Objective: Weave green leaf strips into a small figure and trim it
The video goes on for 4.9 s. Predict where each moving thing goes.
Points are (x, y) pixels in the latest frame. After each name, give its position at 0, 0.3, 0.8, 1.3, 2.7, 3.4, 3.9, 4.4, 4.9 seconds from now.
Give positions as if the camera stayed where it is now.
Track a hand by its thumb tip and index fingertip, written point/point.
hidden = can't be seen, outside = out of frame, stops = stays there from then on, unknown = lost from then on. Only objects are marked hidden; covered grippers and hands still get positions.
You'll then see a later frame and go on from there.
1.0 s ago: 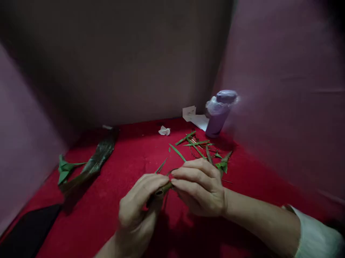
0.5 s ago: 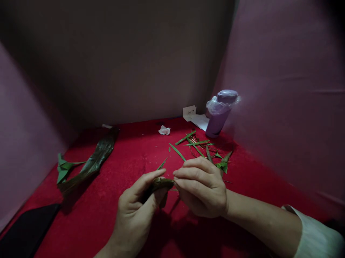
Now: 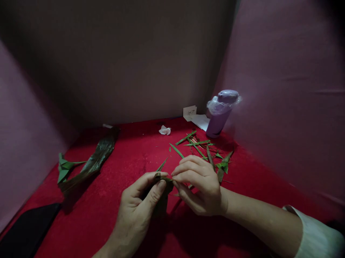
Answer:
woven green leaf figure: (162, 183) (159, 187) (161, 187) (163, 188) (156, 187) (158, 183) (157, 184) (157, 184) (153, 185)
left hand: (166, 185)/(168, 178) (161, 179)/(163, 176) (164, 183)/(167, 180) (169, 187)/(172, 188) (156, 175)/(159, 176) (159, 177)/(160, 175) (158, 177)/(159, 176) (158, 176)/(160, 177) (153, 172)/(157, 173)
right hand: (179, 183)/(174, 186) (178, 176)/(176, 179) (175, 174)/(176, 177) (170, 179)/(172, 183) (178, 161)/(175, 167) (176, 182)/(175, 182) (175, 179)/(172, 177) (176, 177)/(169, 179) (179, 168)/(178, 160)

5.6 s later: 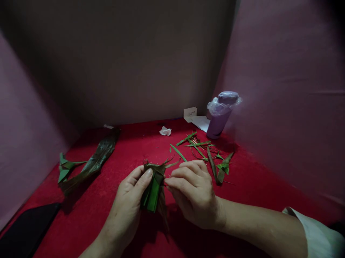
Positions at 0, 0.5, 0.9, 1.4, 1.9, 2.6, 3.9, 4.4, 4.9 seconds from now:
woven green leaf figure: (154, 184) (160, 184) (159, 186) (158, 186) (158, 186) (159, 186) (162, 189) stops
left hand: (154, 171)/(158, 169) (164, 177)/(164, 174) (165, 179)/(163, 177) (164, 178)/(162, 175) (164, 178)/(160, 170) (164, 178)/(163, 177) (168, 180)/(160, 173) (164, 179)/(166, 174) (167, 180)/(164, 183)
right hand: (173, 187)/(165, 186) (170, 173)/(173, 176) (169, 174)/(173, 180) (171, 173)/(173, 180) (171, 174)/(173, 180) (171, 175)/(171, 179) (174, 180)/(175, 184) (175, 178)/(175, 185) (174, 184)/(174, 187)

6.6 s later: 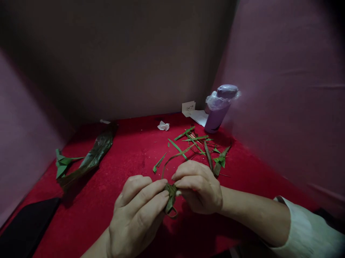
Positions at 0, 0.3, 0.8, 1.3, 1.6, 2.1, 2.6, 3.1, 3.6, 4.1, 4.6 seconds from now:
woven green leaf figure: (170, 196) (171, 198) (169, 195) (170, 197) (167, 195) (166, 191) (168, 189) (164, 184) (164, 185) (166, 188) (165, 188)
left hand: (159, 198)/(166, 198) (158, 201)/(168, 203) (159, 201)/(167, 204) (159, 206)/(169, 200) (157, 212)/(166, 209) (157, 204)/(168, 203) (156, 202)/(166, 196) (158, 189)/(164, 183) (158, 187)/(166, 182) (160, 191)/(166, 188) (159, 192)/(169, 187)
right hand: (179, 190)/(177, 190) (181, 191)/(180, 192) (187, 187)/(180, 192) (188, 188)/(179, 191) (195, 191)/(180, 181) (174, 175)/(177, 177) (176, 177)/(182, 178) (174, 166)/(173, 169) (179, 176)/(174, 178) (182, 178)/(178, 180) (180, 180)/(176, 182)

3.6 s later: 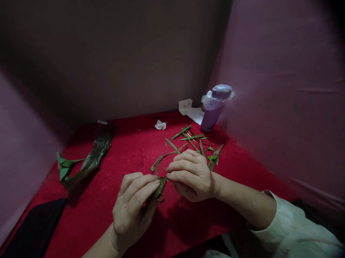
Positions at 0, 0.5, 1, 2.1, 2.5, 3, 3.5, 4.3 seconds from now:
woven green leaf figure: (160, 187) (162, 189) (161, 190) (158, 178) (160, 179) (160, 179) (156, 181) (158, 181)
left hand: (155, 188)/(162, 185) (157, 192)/(161, 190) (156, 193)/(164, 189) (159, 181)/(162, 178) (160, 184)/(164, 177) (160, 182)/(161, 170) (155, 177)/(155, 170) (159, 179)/(160, 171)
right hand: (174, 179)/(169, 181) (176, 180)/(172, 182) (175, 182)/(171, 184) (170, 175)/(169, 177) (172, 174)/(170, 179) (175, 174)/(174, 179) (174, 156)/(172, 165) (169, 171)/(171, 176)

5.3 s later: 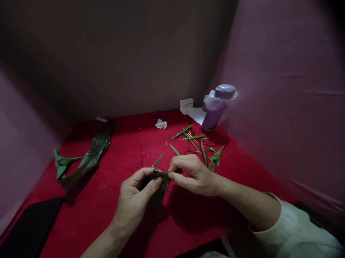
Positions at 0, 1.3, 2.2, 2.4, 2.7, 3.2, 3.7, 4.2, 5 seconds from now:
left hand: (162, 180)/(160, 174) (162, 181)/(162, 180) (161, 178)/(164, 177) (162, 178)/(165, 174) (165, 181)/(169, 176) (166, 181)/(168, 179) (167, 183)/(169, 182) (167, 186)/(165, 183) (168, 185)/(165, 180)
right hand: (171, 174)/(174, 182) (170, 175)/(175, 182) (170, 174)/(174, 180) (173, 171)/(175, 176) (172, 171)/(175, 176) (168, 176)/(168, 177) (170, 173)/(170, 176) (175, 172)/(166, 175) (174, 174)/(166, 177)

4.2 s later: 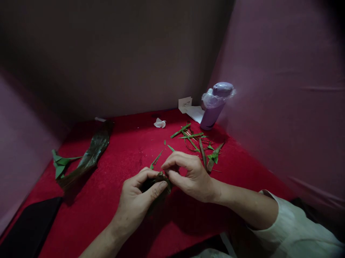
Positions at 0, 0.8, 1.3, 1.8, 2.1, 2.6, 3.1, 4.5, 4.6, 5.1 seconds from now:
woven green leaf figure: (160, 183) (161, 184) (161, 184) (158, 183) (157, 184) (156, 185) (150, 183) (143, 177) (142, 177) (148, 184)
left hand: (165, 184)/(163, 181) (166, 184)/(163, 179) (167, 184)/(164, 179) (166, 182)/(166, 181) (165, 181)/(165, 172) (163, 183)/(164, 179) (152, 174)/(151, 167) (141, 169)/(136, 161) (140, 168)/(135, 161) (148, 175)/(147, 167)
right hand: (172, 170)/(164, 174) (171, 172)/(163, 175) (170, 171)/(164, 173) (165, 180)/(160, 174) (169, 184)/(164, 185) (171, 186)/(162, 183) (162, 166)/(161, 176) (167, 188)/(177, 195) (168, 170)/(172, 178) (164, 184)/(161, 178)

